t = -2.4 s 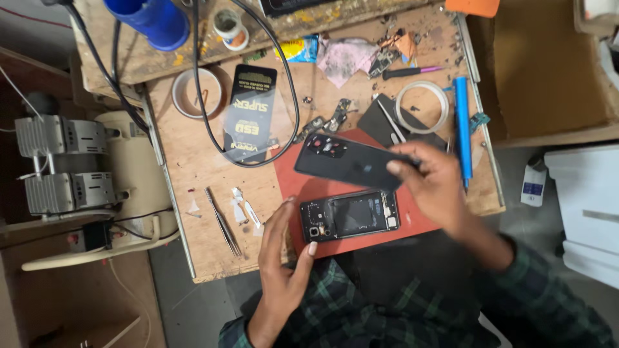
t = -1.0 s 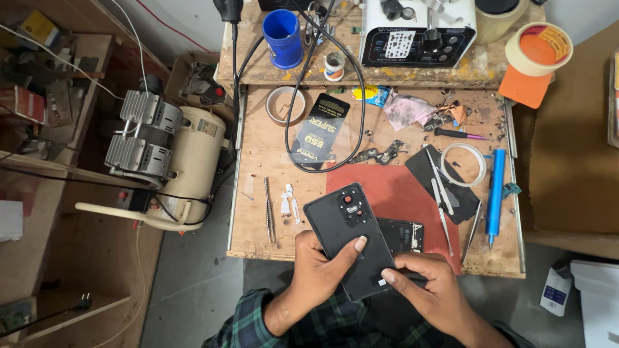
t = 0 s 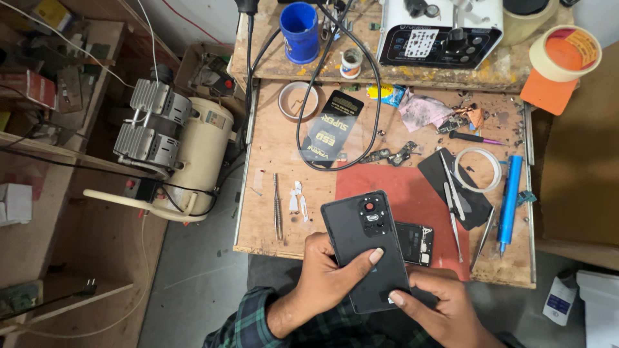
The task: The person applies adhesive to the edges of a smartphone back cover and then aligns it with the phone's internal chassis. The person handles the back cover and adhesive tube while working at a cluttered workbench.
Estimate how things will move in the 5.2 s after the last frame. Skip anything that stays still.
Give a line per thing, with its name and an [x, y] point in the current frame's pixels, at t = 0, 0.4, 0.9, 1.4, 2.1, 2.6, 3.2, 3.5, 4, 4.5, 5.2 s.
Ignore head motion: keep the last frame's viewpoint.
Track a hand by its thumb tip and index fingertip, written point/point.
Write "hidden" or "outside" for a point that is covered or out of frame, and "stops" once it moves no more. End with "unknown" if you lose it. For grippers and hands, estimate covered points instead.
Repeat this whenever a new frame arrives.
black smartphone back cover: [366, 252] [365, 251] [363, 254] [387, 263] [394, 263] [384, 259] [395, 262] [396, 264] [375, 259] [385, 258] [385, 258]
left hand: [376, 252]/[379, 253] [374, 249]/[379, 250] [376, 254]/[380, 254] [396, 276]/[396, 268] [395, 278]/[389, 275] [393, 268]/[388, 268] [393, 276]/[389, 265] [392, 277]/[390, 263] [385, 260]/[384, 261] [392, 271]/[379, 274] [384, 273]/[376, 265]
right hand: [396, 295]/[391, 290] [392, 298]/[389, 300] [398, 288]/[397, 277] [415, 261]/[421, 252] [422, 256]/[428, 253] [410, 254]/[414, 240] [409, 258]/[420, 261] [410, 258]/[423, 258] [410, 251]/[412, 236] [408, 252]/[418, 252] [425, 255]/[437, 254]

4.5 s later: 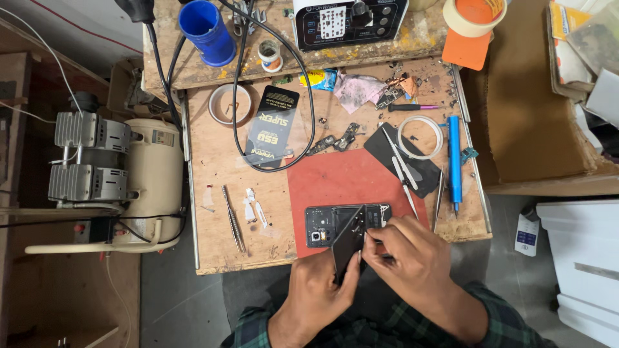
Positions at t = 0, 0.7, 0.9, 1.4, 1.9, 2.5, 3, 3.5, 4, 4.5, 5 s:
black smartphone back cover: [348, 246] [351, 244] [332, 254] [329, 257] [333, 257] [338, 264] [339, 266] [365, 266] [355, 264] [340, 267] [357, 264]
left hand: [357, 257]/[346, 263] [352, 260]/[343, 253] [339, 252]/[339, 256] [336, 251]/[338, 252] [340, 252]/[341, 249] [345, 261]/[342, 265] [347, 266]/[347, 265] [357, 277]/[354, 263] [357, 275]/[341, 285] [349, 274]/[346, 275] [359, 279]/[348, 285]
right hand: [369, 235]/[377, 233] [386, 232]/[396, 229] [421, 211]/[425, 212] [375, 238]/[367, 217] [359, 251]/[357, 238] [360, 256]/[369, 247] [371, 248]/[375, 237] [377, 247]/[387, 249] [393, 229]/[398, 228] [378, 250]/[374, 234] [374, 257]/[382, 261]

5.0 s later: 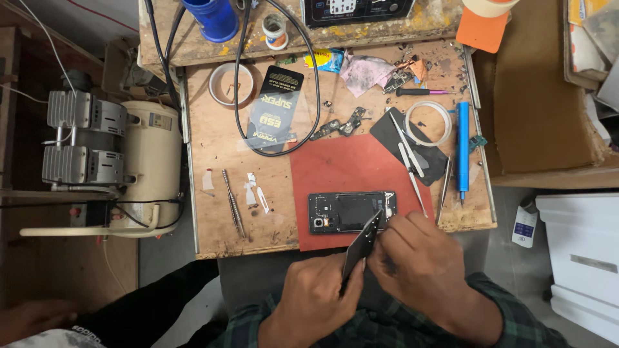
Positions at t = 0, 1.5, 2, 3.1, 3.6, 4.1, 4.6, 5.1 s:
black smartphone back cover: [361, 251] [332, 249] [359, 205] [361, 204] [363, 201] [368, 197] [376, 194] [380, 191]
left hand: [363, 266]/[351, 273] [344, 249]/[345, 248] [324, 225]/[331, 225] [337, 228]/[330, 230] [271, 199]/[262, 204] [236, 193]/[233, 191] [216, 187]/[210, 196] [253, 193]/[248, 190]
right hand: [378, 244]/[387, 249] [368, 286]/[357, 251] [376, 245]/[375, 228] [371, 243]/[378, 226] [379, 241]/[381, 224] [382, 240]/[384, 225] [391, 236]/[394, 223] [387, 233]/[392, 224]

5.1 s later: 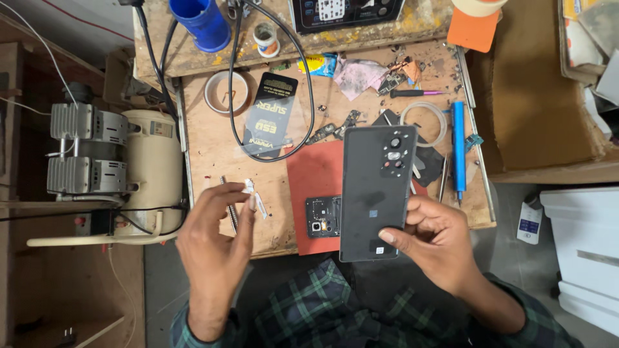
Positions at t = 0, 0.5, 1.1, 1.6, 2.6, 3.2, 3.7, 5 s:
black smartphone back cover: [376, 193] [347, 216] [329, 238] [327, 239] hidden [321, 270] [367, 175] [352, 175]
left hand: [249, 199]/[244, 197] [297, 221]/[299, 204] [277, 215]/[275, 214] [274, 217]/[273, 219] [290, 339]/[287, 334] [295, 282]/[283, 278] [290, 238]/[273, 204] [378, 216]/[376, 206]
right hand: [384, 235]/[390, 226] [368, 252]/[368, 236] [357, 265]/[356, 249] [357, 267]/[354, 250] [382, 322]/[380, 309] [361, 275]/[356, 235] [377, 208]/[376, 149] [431, 194]/[422, 197]

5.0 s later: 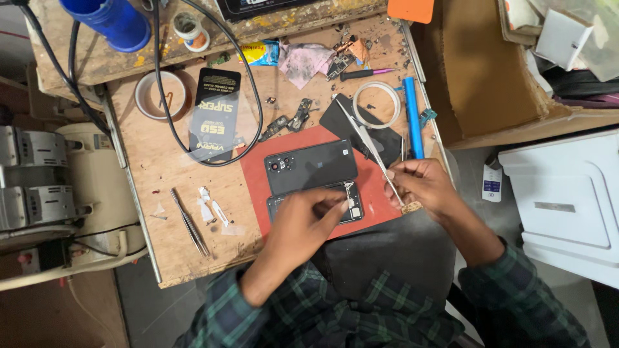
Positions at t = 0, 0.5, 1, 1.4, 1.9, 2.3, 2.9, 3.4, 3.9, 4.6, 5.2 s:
long silver tweezers: [383, 172] [343, 179] [331, 210] [327, 222] [317, 253] [329, 250] [316, 276] hidden hidden [221, 210] [221, 210]
small white cotton wad: hidden hidden hidden hidden hidden hidden hidden [347, 247] [346, 249] [344, 252] [332, 289]
left hand: [344, 205]/[341, 195] [358, 182]/[368, 181] [348, 214]/[357, 213] [351, 225]/[359, 228] [334, 248]/[342, 254] [344, 248]/[351, 250] [334, 277]/[337, 280] [187, 239]/[195, 227] [235, 198]/[229, 187] [315, 274]/[310, 258] [324, 293]/[322, 287]
right hand: [395, 173]/[387, 177] [379, 202]/[372, 198] [375, 231]/[368, 219] [365, 240]/[360, 227] [369, 267]/[359, 267] [366, 258]/[361, 252] [371, 286]/[365, 282] [364, 255]/[352, 248] [344, 211]/[336, 204] [350, 255]/[350, 247] [342, 288]/[340, 280]

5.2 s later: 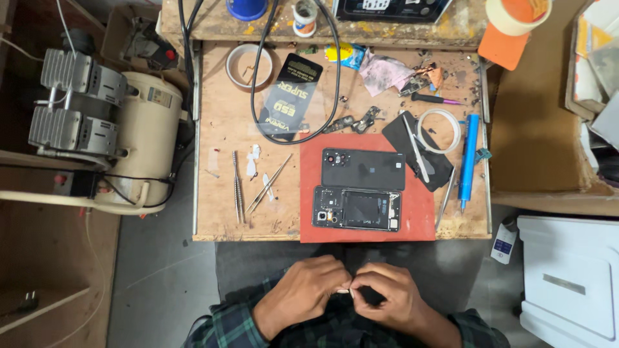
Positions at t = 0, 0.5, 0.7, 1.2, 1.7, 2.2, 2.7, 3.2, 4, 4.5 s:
small white cotton wad: [348, 290] [367, 226] [347, 226] [331, 216] [324, 217] stops
left hand: [342, 291]/[342, 284] [331, 276]/[330, 269] [312, 257]/[309, 251] [314, 259]/[312, 252] [314, 257]/[315, 249] [315, 258]/[318, 245] [314, 256]/[315, 248] stops
right hand: [355, 293]/[357, 284] [377, 229]/[374, 222] [352, 228]/[348, 221] [346, 219]/[334, 211] [342, 219]/[328, 211] stops

